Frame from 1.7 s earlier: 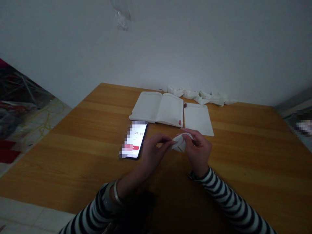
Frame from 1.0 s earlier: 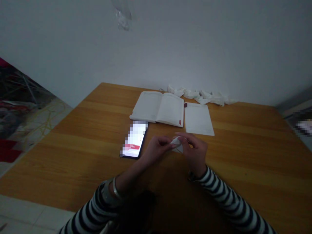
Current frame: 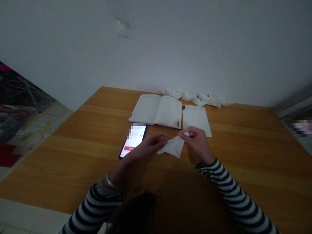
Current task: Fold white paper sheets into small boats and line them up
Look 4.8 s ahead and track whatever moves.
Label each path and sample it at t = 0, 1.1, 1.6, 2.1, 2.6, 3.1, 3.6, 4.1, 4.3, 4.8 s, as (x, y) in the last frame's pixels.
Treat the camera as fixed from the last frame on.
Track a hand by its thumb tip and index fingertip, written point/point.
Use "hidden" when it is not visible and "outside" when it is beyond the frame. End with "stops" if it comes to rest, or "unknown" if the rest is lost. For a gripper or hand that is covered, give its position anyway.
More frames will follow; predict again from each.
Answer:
folded white paper: (174, 146) (174, 146) (170, 127) (169, 134) (170, 132) (169, 133) (169, 132) (171, 133) (175, 135) (175, 133)
left hand: (169, 143)/(171, 140) (161, 150)/(164, 143) (161, 130)/(162, 136) (165, 139)/(161, 145) (165, 135)/(165, 138) (162, 130)/(163, 142) (163, 133)/(160, 141) (166, 135)/(165, 144) (171, 141)/(172, 144) (172, 139)/(172, 146)
right hand: (179, 134)/(181, 135) (187, 141)/(184, 140) (181, 132)/(179, 132) (176, 135)/(175, 138) (174, 138)/(173, 128) (176, 134)/(175, 126) (181, 131)/(176, 124) (176, 135)/(175, 133) (174, 138)/(173, 135) (181, 131)/(180, 132)

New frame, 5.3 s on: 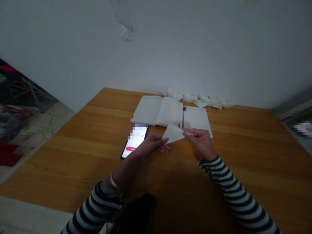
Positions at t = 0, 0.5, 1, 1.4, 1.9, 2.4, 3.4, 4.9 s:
folded white paper: (174, 134) (172, 134) (170, 135) (174, 139) (174, 143) (169, 150) (172, 140) (174, 141)
left hand: (169, 140)/(168, 147) (168, 139)/(167, 145) (162, 134)/(164, 137) (167, 136)/(167, 141) (172, 144)/(175, 152) (170, 145)/(174, 144) (166, 134)/(169, 144) (178, 148)/(172, 155)
right hand: (182, 134)/(182, 129) (181, 136)/(181, 132) (181, 138)/(176, 136) (181, 134)/(177, 135) (180, 136)/(179, 138) (173, 145)/(167, 133) (169, 144)/(169, 139) (179, 135)/(178, 144)

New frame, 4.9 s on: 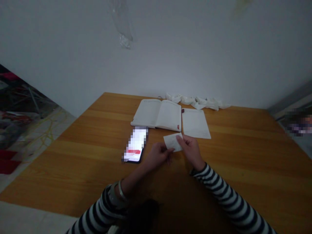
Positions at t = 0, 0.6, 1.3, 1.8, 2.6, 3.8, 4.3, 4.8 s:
folded white paper: (173, 142) (176, 145) (177, 157) (176, 144) (172, 141) (171, 139) stops
left hand: (177, 149)/(172, 157) (177, 152)/(173, 159) (173, 160)/(172, 166) (172, 143)/(169, 152) (175, 149)/(175, 137) (169, 149)/(170, 135) (169, 148)/(169, 132) (169, 147)/(169, 136)
right hand: (177, 136)/(177, 145) (181, 133)/(177, 143) (171, 147)/(167, 148) (181, 143)/(180, 120) (175, 149)/(171, 137) (175, 143)/(172, 134) (175, 147)/(171, 133) (175, 143)/(172, 136)

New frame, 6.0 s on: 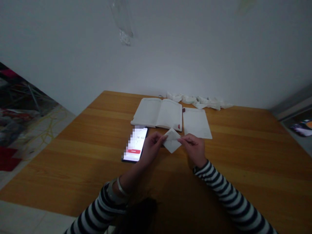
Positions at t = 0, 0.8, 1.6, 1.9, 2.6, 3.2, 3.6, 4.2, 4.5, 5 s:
folded white paper: (172, 140) (172, 143) (168, 154) (169, 150) (170, 141) (171, 142) (172, 138) (173, 135) (172, 136) (170, 137)
left hand: (166, 136)/(163, 142) (170, 141)/(171, 142) (169, 143)/(167, 149) (168, 141)/(167, 145) (167, 139)/(166, 142) (165, 142)/(172, 138) (165, 140)/(171, 136) (166, 136)/(167, 135) (167, 137)/(165, 137) (169, 138)/(167, 139)
right hand: (178, 139)/(179, 143) (173, 142)/(173, 139) (170, 148)/(169, 150) (171, 144)/(171, 139) (170, 145)/(170, 144) (178, 141)/(172, 140) (177, 138)/(175, 139) (177, 139)/(177, 141) (175, 139)/(177, 144) (172, 142)/(176, 145)

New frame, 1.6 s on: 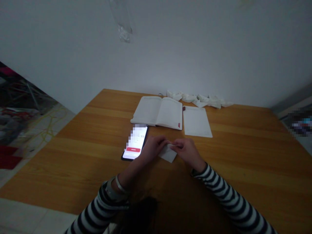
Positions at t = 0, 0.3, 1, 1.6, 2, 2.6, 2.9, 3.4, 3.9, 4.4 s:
folded white paper: (168, 152) (169, 149) (170, 140) (171, 140) (172, 137) (173, 133) (172, 135) stops
left hand: (169, 142)/(167, 147) (168, 139)/(167, 143) (167, 137)/(166, 140) (164, 140)/(172, 136) (165, 138)/(171, 135) (166, 135)/(166, 133) (167, 136)/(165, 136) (169, 136)/(167, 138) (170, 141)/(171, 131) (166, 134)/(169, 136)
right hand: (170, 147)/(169, 148) (171, 143)/(171, 137) (169, 143)/(169, 142) (178, 140)/(172, 139) (177, 136)/(174, 137) (177, 137)/(177, 139) (175, 137)/(177, 143) (172, 140)/(176, 144) (177, 135)/(178, 140) (171, 140)/(172, 133)

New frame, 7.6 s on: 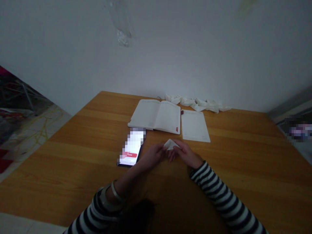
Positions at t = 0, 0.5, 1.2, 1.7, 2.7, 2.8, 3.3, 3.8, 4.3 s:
left hand: (168, 148)/(167, 157) (167, 147)/(166, 154) (168, 148)/(169, 153) (166, 148)/(169, 152) (170, 151)/(173, 142) (169, 150)/(174, 144) (172, 147)/(173, 154) (171, 146)/(174, 151) (170, 149)/(173, 143)
right hand: (172, 147)/(167, 147) (171, 146)/(164, 144) (171, 146)/(167, 150) (171, 146)/(166, 149) (170, 149)/(170, 134) (171, 148)/(169, 134) (171, 144)/(168, 138) (171, 142)/(169, 135) (167, 146)/(167, 137)

